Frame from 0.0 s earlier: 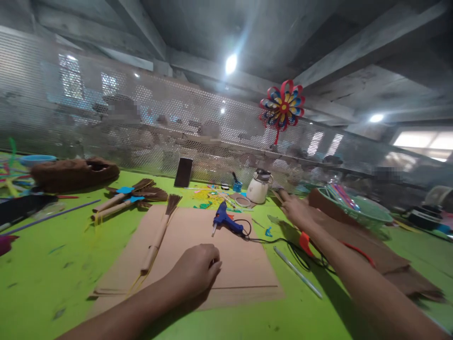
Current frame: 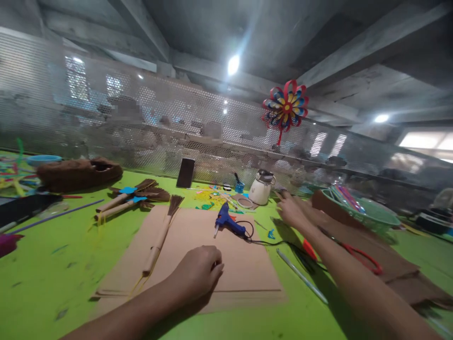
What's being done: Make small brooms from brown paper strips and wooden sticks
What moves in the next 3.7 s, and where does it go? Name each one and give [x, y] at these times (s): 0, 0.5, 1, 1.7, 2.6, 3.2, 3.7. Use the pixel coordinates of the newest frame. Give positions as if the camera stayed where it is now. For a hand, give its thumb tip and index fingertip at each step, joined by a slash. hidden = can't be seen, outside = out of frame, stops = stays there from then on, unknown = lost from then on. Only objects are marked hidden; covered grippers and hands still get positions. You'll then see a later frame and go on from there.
small brown paper piece: [246, 202] [246, 202] [246, 202] [249, 204] [255, 203] [260, 201] [222, 239]
left hand: [222, 266]/[218, 273] [222, 266]/[217, 276] [223, 267]/[218, 276] [219, 269]/[217, 275] [218, 271]/[218, 275] [224, 261]/[221, 269] [208, 220]/[222, 228]
right hand: [279, 209]/[280, 209] [252, 207]/[252, 203] unknown

